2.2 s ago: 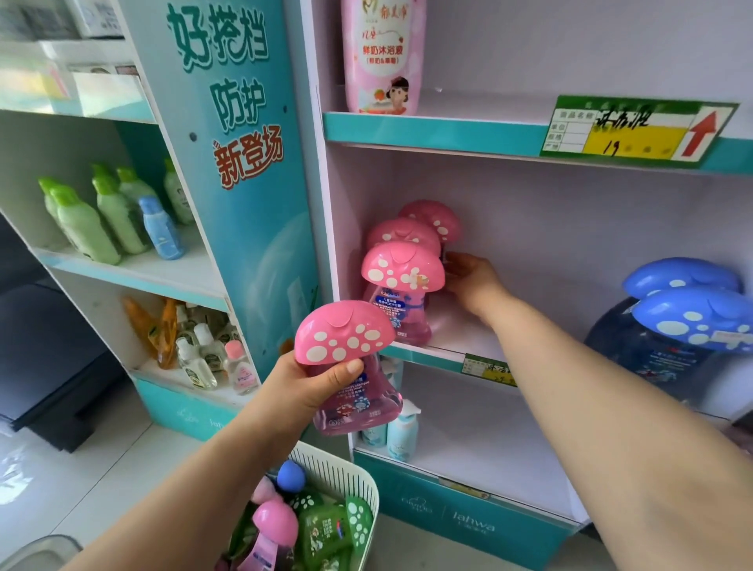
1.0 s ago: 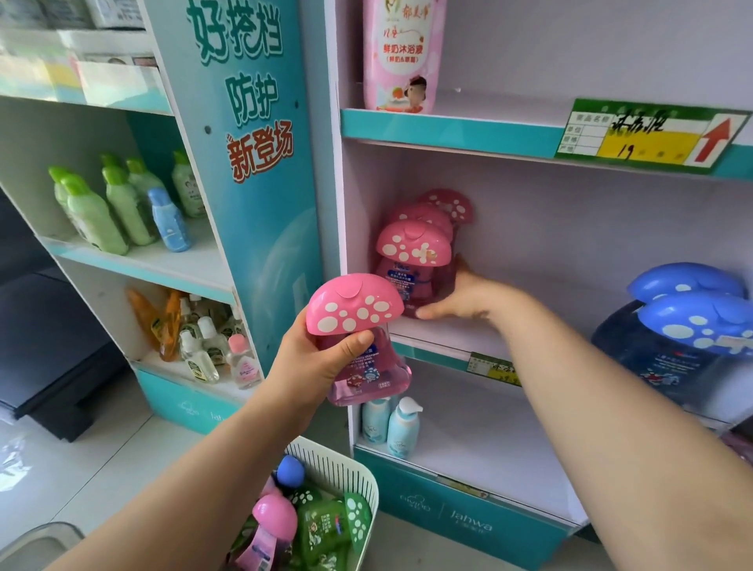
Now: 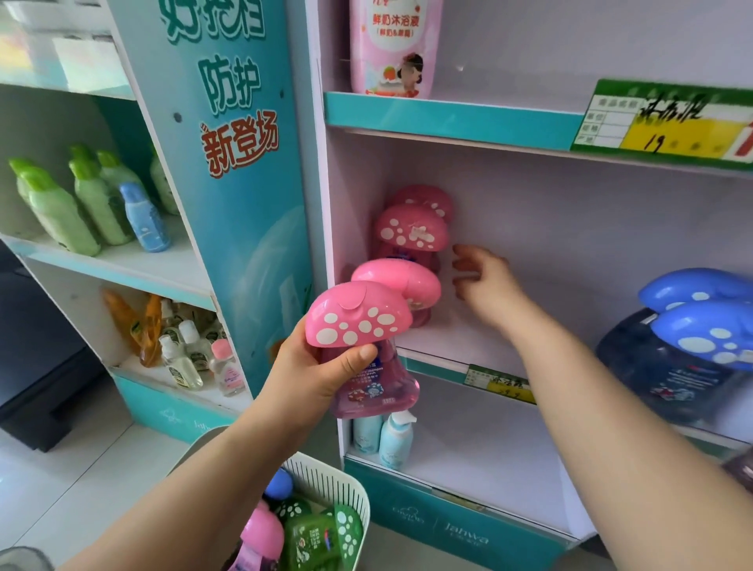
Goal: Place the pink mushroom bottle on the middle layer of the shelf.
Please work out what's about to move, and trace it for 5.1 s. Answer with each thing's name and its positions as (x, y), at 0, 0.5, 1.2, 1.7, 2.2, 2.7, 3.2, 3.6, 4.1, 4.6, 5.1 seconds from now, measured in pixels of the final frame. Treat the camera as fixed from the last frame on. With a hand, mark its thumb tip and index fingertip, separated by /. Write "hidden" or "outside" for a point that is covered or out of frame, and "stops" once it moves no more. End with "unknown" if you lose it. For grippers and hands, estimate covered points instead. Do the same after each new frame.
pink mushroom bottle: (366, 348) (367, 323) (413, 278) (391, 289) stops
pink mushroom bottle: (398, 291) (405, 259) (405, 246) (405, 238) stops
pink mushroom bottle: (258, 542) (258, 542) (258, 542) (258, 542) (258, 542) (258, 542) (258, 542) (242, 545) (143, 531) (83, 531) (150, 529)
pink mushroom bottle: hidden hidden hidden hidden hidden outside outside outside outside (162, 563) (223, 486)
left hand: (374, 353)/(358, 317) (378, 324)/(358, 292) (400, 300)/(369, 258) (405, 317)/(367, 264) (399, 322)/(362, 258) (243, 449)/(243, 388) (171, 543)/(170, 497) (154, 541)/(144, 498) (158, 543)/(128, 507) (100, 551)/(98, 515) (155, 545)/(187, 503)
right hand: (463, 285)/(454, 249) (402, 303)/(413, 286) (413, 317)/(424, 289) (393, 326)/(418, 294) (377, 327)/(402, 295) (330, 459)/(339, 400) (257, 556)/(265, 498) (238, 545)/(255, 514) (162, 512)/(174, 482) outside/(163, 568) (231, 460)/(234, 459)

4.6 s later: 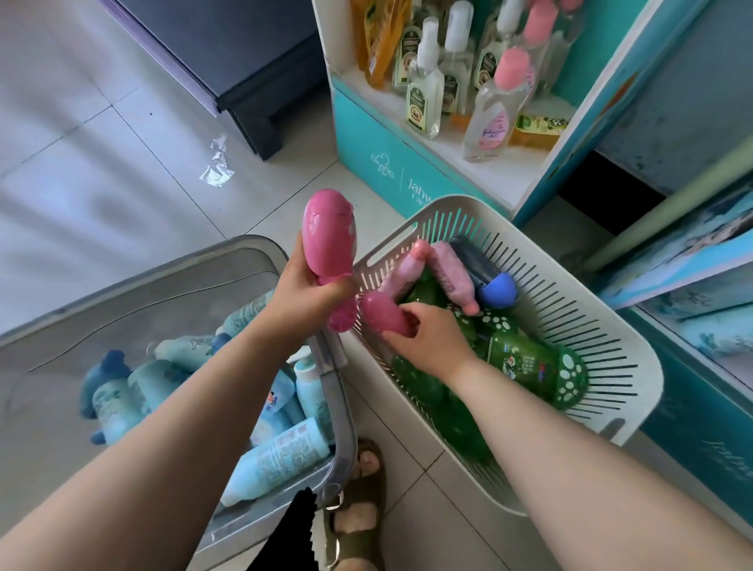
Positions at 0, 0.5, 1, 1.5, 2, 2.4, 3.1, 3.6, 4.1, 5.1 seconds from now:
pink mushroom bottle: (332, 253) (470, 305) hidden hidden hidden hidden hidden hidden hidden hidden
pink mushroom bottle: (384, 314) (578, 290) hidden hidden hidden hidden hidden hidden hidden hidden
left hand: (354, 284)/(344, 243) (514, 344)/(512, 289) unknown
right hand: (383, 332)/(387, 321) (657, 258)/(639, 257) unknown

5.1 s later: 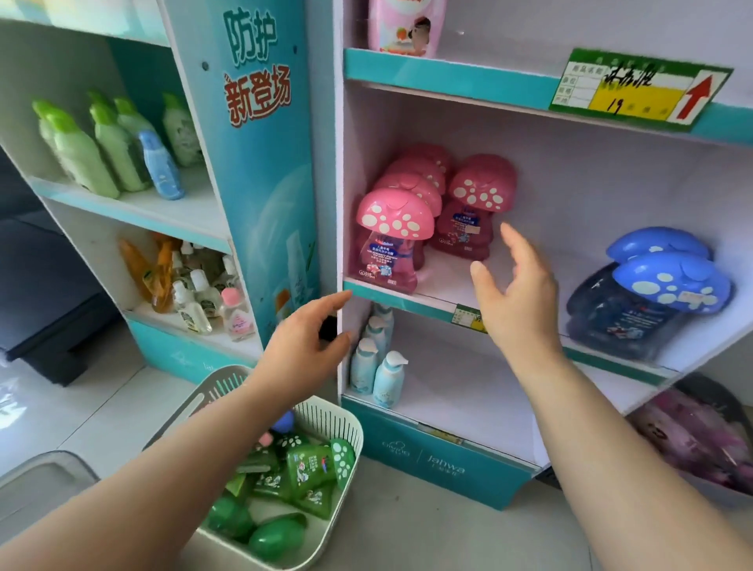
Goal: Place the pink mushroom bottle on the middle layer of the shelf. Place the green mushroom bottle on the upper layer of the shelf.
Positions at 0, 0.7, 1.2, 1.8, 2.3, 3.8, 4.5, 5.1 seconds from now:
green mushroom bottle: (320, 465) (320, 465) (316, 476) (231, 435) (219, 432) (415, 279) (412, 293) (379, 332)
green mushroom bottle: (278, 536) (278, 536) (278, 536) (278, 536) (275, 505) (541, 249) (521, 274) (527, 320)
left hand: (348, 333)/(352, 290) (194, 475)/(204, 440) (216, 466)/(218, 437) (222, 460)/(205, 441) (215, 450)/(197, 432) (426, 299)/(418, 266) (423, 309)/(416, 281) (400, 358)/(383, 320)
right hand: (477, 262)/(503, 224) (297, 456)/(294, 417) (316, 477)/(314, 447) (260, 472)/(268, 414) (278, 519)/(277, 490) (551, 230)/(569, 200) (517, 274)/(538, 227) (523, 333)/(559, 268)

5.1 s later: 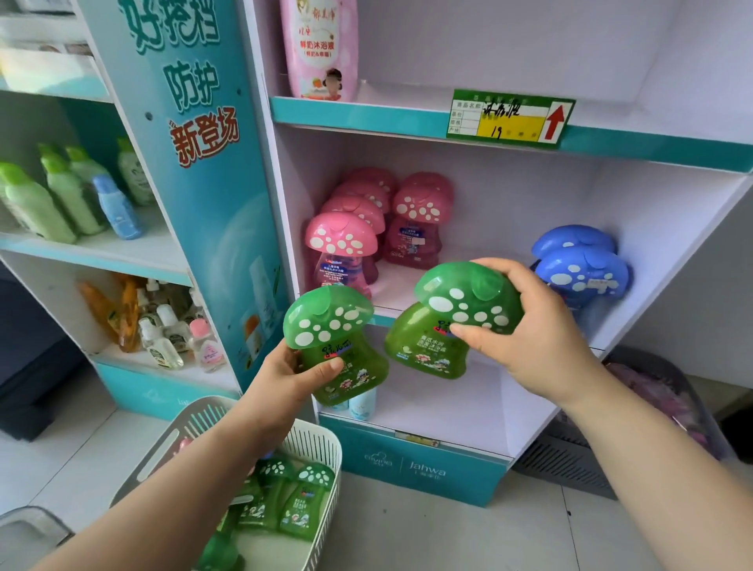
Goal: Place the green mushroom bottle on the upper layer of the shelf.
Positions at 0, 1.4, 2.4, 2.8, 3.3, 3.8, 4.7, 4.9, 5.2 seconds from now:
green mushroom bottle: (334, 344) outside outside outside (631, 18) hidden hidden hidden hidden
green mushroom bottle: (453, 318) outside outside outside stops
left hand: (350, 365)/(337, 333) outside outside outside (624, 57)/(611, 32) (604, 30)/outside (161, 466)/(164, 428) (139, 498)/(142, 464) (137, 506)/(138, 476)
right hand: (450, 330)/(468, 270) outside (699, 19)/outside (728, 44)/outside (709, 100)/outside (699, 112)/(746, 31) (263, 461)/(262, 414) (239, 497)/(237, 450) (200, 559)/(193, 519)

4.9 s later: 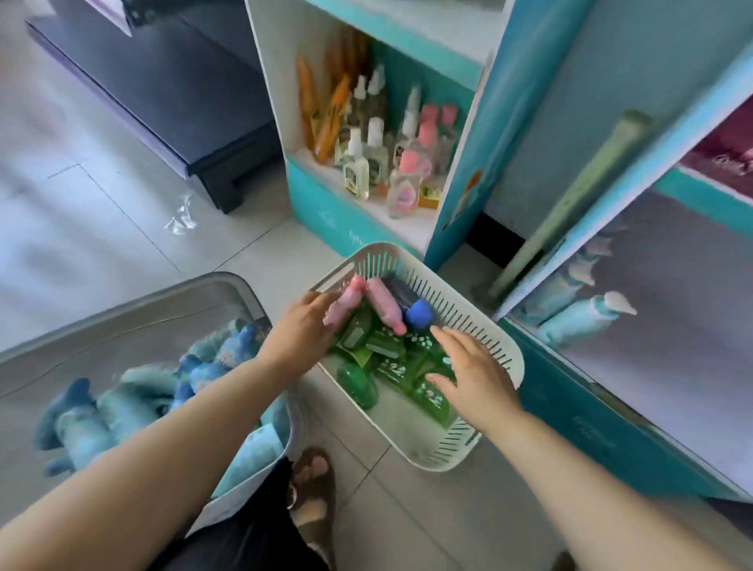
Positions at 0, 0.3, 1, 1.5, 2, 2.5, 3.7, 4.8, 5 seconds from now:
green mushroom bottle: (356, 385) (352, 379) (378, 328) (368, 324) (369, 325) (413, 247) hidden hidden hidden
green mushroom bottle: (437, 393) (437, 393) (437, 393) (430, 401) (419, 391) (555, 304) hidden hidden hidden
left hand: (335, 321)/(340, 289) (323, 323)/(327, 295) (376, 343)/(369, 315) (368, 342)/(362, 309) (372, 340)/(364, 309) (422, 275)/(408, 239) unknown
right hand: (425, 370)/(432, 321) (355, 391)/(353, 352) (419, 317)/(422, 306) (422, 394)/(451, 362) (424, 401)/(430, 377) (541, 308)/(569, 256) unknown

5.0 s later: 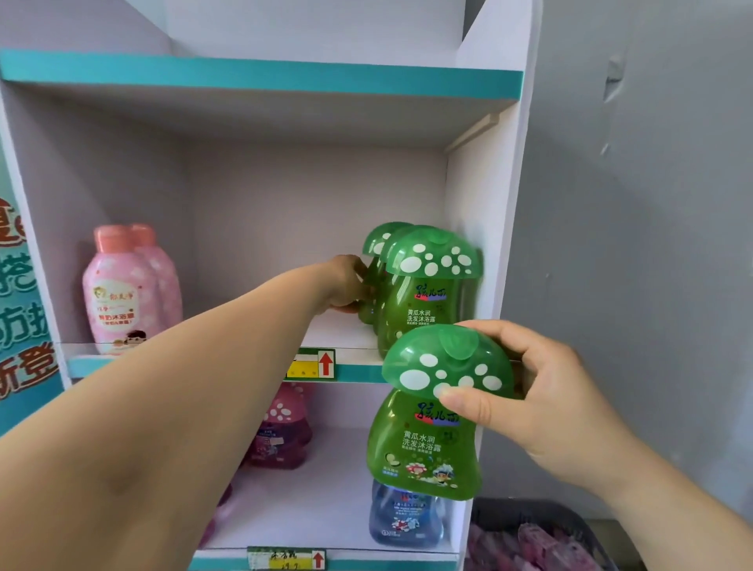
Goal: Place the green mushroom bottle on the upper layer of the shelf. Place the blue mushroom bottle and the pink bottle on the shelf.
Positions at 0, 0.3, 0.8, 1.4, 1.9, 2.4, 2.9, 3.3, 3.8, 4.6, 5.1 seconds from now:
green mushroom bottle: (425, 285) (425, 285) (430, 281) (386, 280) hidden hidden hidden hidden hidden hidden hidden
green mushroom bottle: (435, 410) (446, 414) (458, 391) (443, 304) (421, 285) (423, 289) (423, 289) hidden hidden hidden hidden
left hand: (372, 293)/(368, 279) (352, 246)/(353, 247) (414, 318)/(397, 295) (397, 232)/(400, 255) (418, 307)/(410, 286) (388, 304)/(366, 257) outside/(66, 560) outside outside outside outside
right hand: (445, 410)/(443, 340) (458, 415)/(456, 345) (477, 390)/(474, 320) (443, 284)/(457, 235) (472, 254)/(478, 200) (419, 360)/(433, 288) outside/(163, 523) outside outside outside outside

